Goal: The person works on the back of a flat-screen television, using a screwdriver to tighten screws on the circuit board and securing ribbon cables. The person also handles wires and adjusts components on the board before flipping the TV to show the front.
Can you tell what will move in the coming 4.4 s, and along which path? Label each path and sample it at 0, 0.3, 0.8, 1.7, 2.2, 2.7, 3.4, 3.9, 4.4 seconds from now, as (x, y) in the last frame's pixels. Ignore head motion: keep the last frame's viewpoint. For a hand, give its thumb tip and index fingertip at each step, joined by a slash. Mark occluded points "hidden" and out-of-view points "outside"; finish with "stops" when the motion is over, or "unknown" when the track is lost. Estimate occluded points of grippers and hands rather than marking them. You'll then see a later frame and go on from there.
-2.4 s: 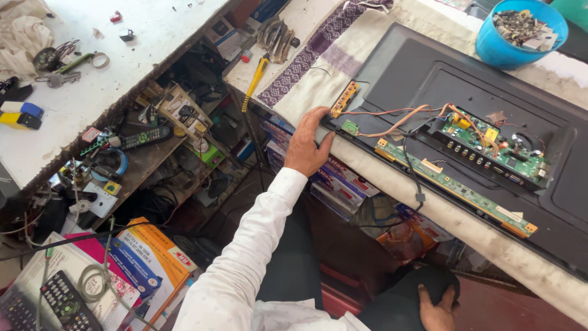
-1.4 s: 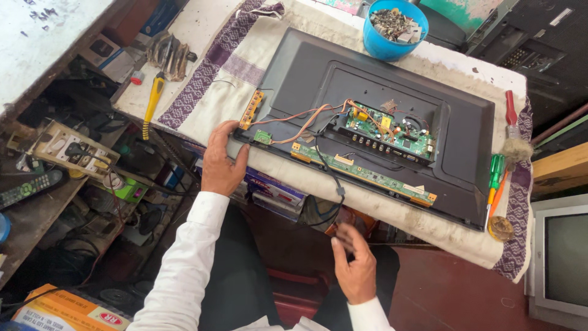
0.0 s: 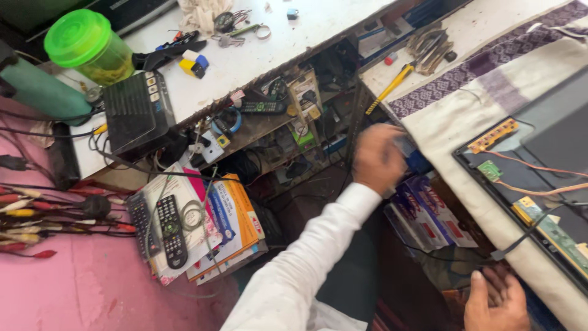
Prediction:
left hand: (392, 144)/(396, 131) (322, 93)/(319, 65) (324, 93)/(316, 70) (467, 150)/(464, 151) (474, 150)/(468, 155) (474, 150)/(469, 156) (444, 140)/(441, 143) (458, 150)/(457, 153) (483, 161)/(496, 136)
right hand: (477, 277)/(492, 272) (475, 330)/(487, 327) outside outside outside outside outside outside unknown

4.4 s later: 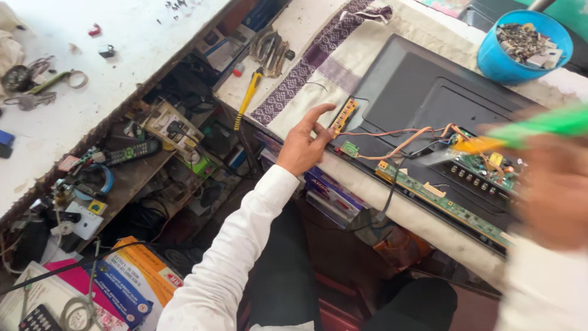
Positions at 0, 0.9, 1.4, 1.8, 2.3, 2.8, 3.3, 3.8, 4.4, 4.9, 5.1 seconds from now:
green-handled screwdriver: (542, 209) (363, 94) (360, 98) (360, 95) (369, 93) (367, 99) (370, 97) (372, 92) (368, 98) (414, 149) (410, 187)
left hand: (332, 134)/(333, 109) (331, 136)/(342, 119) (334, 136)/(335, 125) (334, 135)/(336, 129) (331, 127)/(338, 116) (340, 129)/(346, 121) (339, 126)/(348, 120) (341, 128)/(347, 120) (345, 133)/(347, 121) (342, 127)/(345, 121) (347, 125)/(346, 121)

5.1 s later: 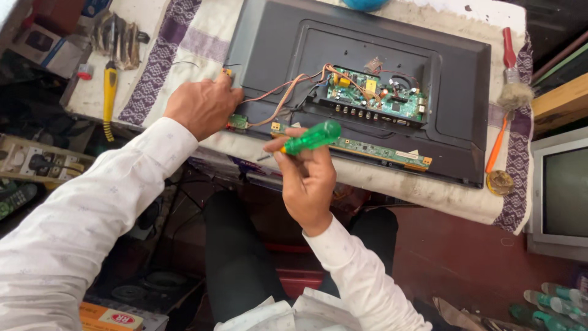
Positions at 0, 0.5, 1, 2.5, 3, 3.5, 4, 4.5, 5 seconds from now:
green-handled screwdriver: (299, 144) (317, 164) (313, 172) (307, 196) (304, 205) (313, 213) (345, 173) (298, 209) (272, 185)
left hand: (228, 101)/(227, 97) (222, 101)/(225, 92) (226, 103)/(232, 97) (205, 136)/(206, 114) (238, 190)/(244, 187) (285, 207)/(285, 195) (235, 185)/(237, 175) (269, 208)/(283, 200) (177, 156)/(186, 159)
right hand: (280, 153)/(291, 132) (299, 176)/(309, 154) (298, 184)/(302, 165) (293, 205)/(292, 201) (294, 213)/(294, 207) (291, 212)/(288, 204) (318, 170)/(320, 173) (280, 203)/(276, 191) (244, 187)/(238, 158)

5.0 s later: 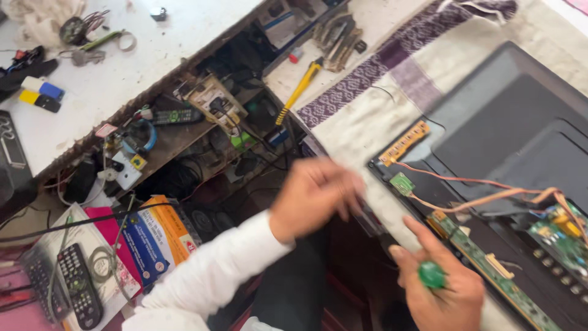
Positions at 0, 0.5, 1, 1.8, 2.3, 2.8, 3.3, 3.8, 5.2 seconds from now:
green-handled screwdriver: (431, 275) (519, 291) outside outside outside outside outside outside (488, 304)
left hand: (356, 182)/(360, 187) (224, 27)/(225, 20) (270, 64)/(271, 58) (391, 114)/(395, 106) (381, 118)/(385, 109) (372, 121)/(376, 112) (369, 123)/(372, 114) (371, 124)/(375, 116) (375, 228)/(379, 221)
right hand: (396, 250)/(409, 220) (467, 255)/(477, 239) outside outside outside outside outside outside (489, 303)/(553, 324)

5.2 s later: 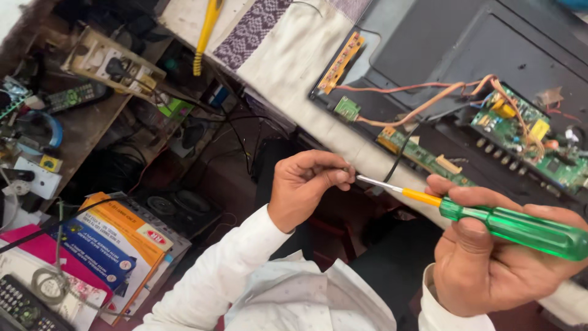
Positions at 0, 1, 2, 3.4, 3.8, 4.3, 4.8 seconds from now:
green-handled screwdriver: (469, 213) (433, 248) (385, 118) (341, 47) (346, 38) (348, 38) (352, 41)
left hand: (341, 173)/(344, 164) (336, 191)/(340, 184) (313, 136)/(298, 91) (315, 85)/(323, 55) (349, 66)/(345, 53) (300, 74)/(312, 61) (315, 103)/(315, 80)
right hand: (469, 212)/(531, 212) (434, 248)/(491, 255) (376, 113)/(449, 91) outside outside (362, 5)/(398, 12) (344, 2)/(402, 8)

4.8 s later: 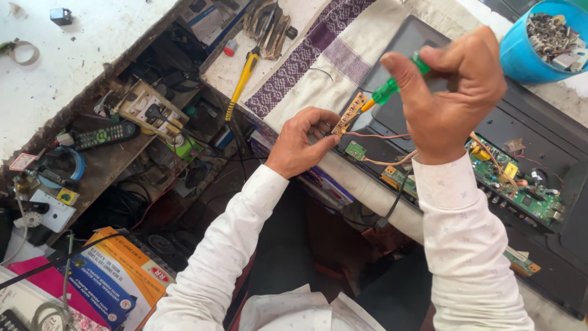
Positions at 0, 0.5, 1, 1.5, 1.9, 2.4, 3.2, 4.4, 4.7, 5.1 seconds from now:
black flat-screen television: (487, 165) (487, 165) (487, 165) (487, 165) (487, 165) (487, 165) (487, 165) (501, 150) (498, 147) (534, 148)
green-handled screwdriver: (386, 90) (383, 92) (378, 84) (383, 80) (389, 84) (480, 121) outside stops
left hand: (336, 139)/(338, 120) (336, 141)/(338, 122) (335, 139)/(338, 120) (335, 136)/(339, 117) (322, 133)/(335, 109) (325, 143)/(337, 119) (314, 134)/(312, 119) (336, 129)/(326, 128) (346, 91)/(336, 106) (342, 116)/(347, 88)
right hand: (383, 62)/(426, 70) (388, 62)/(423, 71) (387, 50)/(420, 63) (397, 46)/(416, 52) (394, 47)/(412, 49) (514, 109)/(536, 89) outside (573, 254)/(566, 263) (580, 251)/(568, 265) (560, 285)/outside

